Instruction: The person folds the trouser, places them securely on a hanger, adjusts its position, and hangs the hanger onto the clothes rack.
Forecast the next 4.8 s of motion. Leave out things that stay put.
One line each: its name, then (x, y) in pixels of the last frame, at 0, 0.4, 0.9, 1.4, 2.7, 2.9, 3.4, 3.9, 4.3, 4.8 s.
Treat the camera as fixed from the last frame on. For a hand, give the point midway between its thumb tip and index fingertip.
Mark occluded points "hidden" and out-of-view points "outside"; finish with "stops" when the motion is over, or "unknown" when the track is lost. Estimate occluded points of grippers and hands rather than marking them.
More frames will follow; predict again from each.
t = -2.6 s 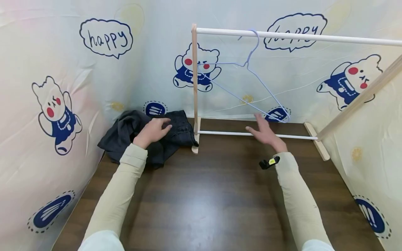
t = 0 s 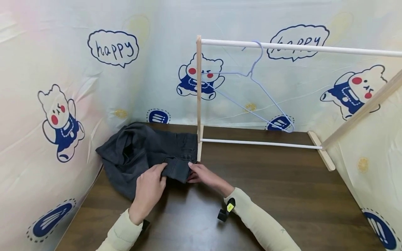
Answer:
dark gray trousers: (147, 155) (147, 160) (145, 167) (146, 177) (163, 185) (164, 185) (168, 184) (170, 181) (174, 180) (182, 180)
left hand: (159, 169) (164, 185) (167, 193) (175, 217) (168, 138) (169, 143) (178, 138) (183, 137) (182, 140) (169, 145)
right hand: (180, 167) (183, 163) (187, 162) (185, 154) (194, 161) (197, 164) (204, 157) (212, 150) (216, 148) (229, 146)

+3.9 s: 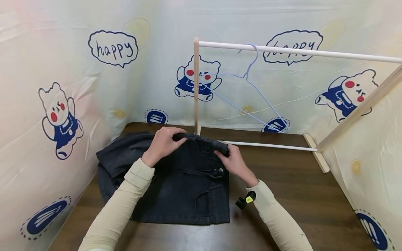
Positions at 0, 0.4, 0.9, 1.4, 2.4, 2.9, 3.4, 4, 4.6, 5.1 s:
dark gray trousers: (166, 180) (171, 179) (178, 179) (190, 180) (211, 181) (216, 185) (219, 190) (224, 190) (228, 189) (229, 188)
left hand: (180, 137) (180, 140) (166, 145) (154, 152) (141, 167) (144, 173) (151, 179) (140, 173) (139, 170) (135, 160)
right hand: (209, 150) (212, 148) (225, 146) (243, 146) (270, 150) (280, 159) (290, 161) (303, 163) (311, 160) (324, 158)

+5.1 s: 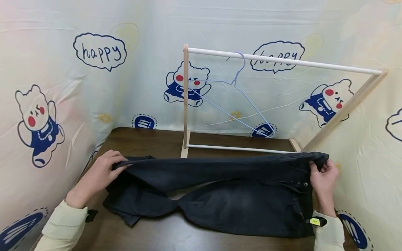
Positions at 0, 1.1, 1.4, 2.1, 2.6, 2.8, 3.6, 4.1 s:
dark gray trousers: (219, 193) (218, 195) (219, 196) (219, 198) (217, 202) (216, 202) (219, 206) (219, 205)
left hand: (122, 166) (107, 171) (107, 170) (100, 167) (94, 178) (90, 181) (84, 172) (82, 186)
right hand: (308, 161) (309, 165) (315, 166) (325, 170) (319, 176) (324, 174) (342, 181) (335, 179)

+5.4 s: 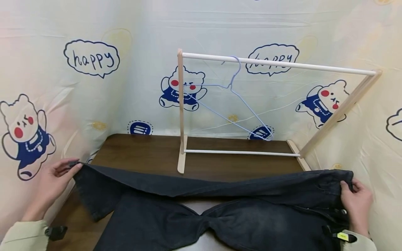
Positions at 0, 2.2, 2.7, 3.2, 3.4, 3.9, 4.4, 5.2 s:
dark gray trousers: (217, 211) (217, 207) (217, 207) (218, 206) (219, 205) (219, 192) stops
left hand: (73, 165) (85, 177) unknown
right hand: (341, 181) (320, 175) (315, 180) (324, 172) (325, 169) (316, 163) (310, 174) (314, 171)

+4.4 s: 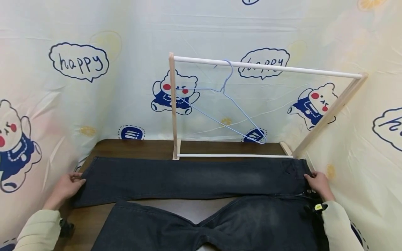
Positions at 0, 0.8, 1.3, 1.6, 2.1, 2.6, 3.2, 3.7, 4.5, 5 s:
dark gray trousers: (212, 197) (211, 194) (212, 195) (212, 195) (211, 196) (213, 197) (214, 196) (212, 210) stops
left hand: (75, 178) (77, 175) (75, 178) (78, 179) (88, 182) (122, 195) (132, 206) (113, 213) (94, 213) (81, 226)
right hand: (303, 176) (307, 173) (306, 177) (304, 179) (299, 184) (276, 190) (222, 203) (219, 211) (229, 198) (221, 205)

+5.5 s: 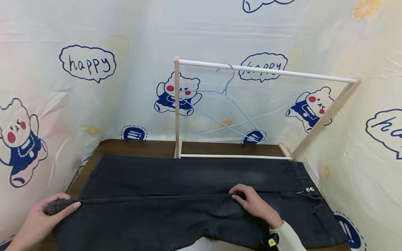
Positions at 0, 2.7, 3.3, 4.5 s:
right hand: (225, 196) (231, 185) (231, 185) (263, 205)

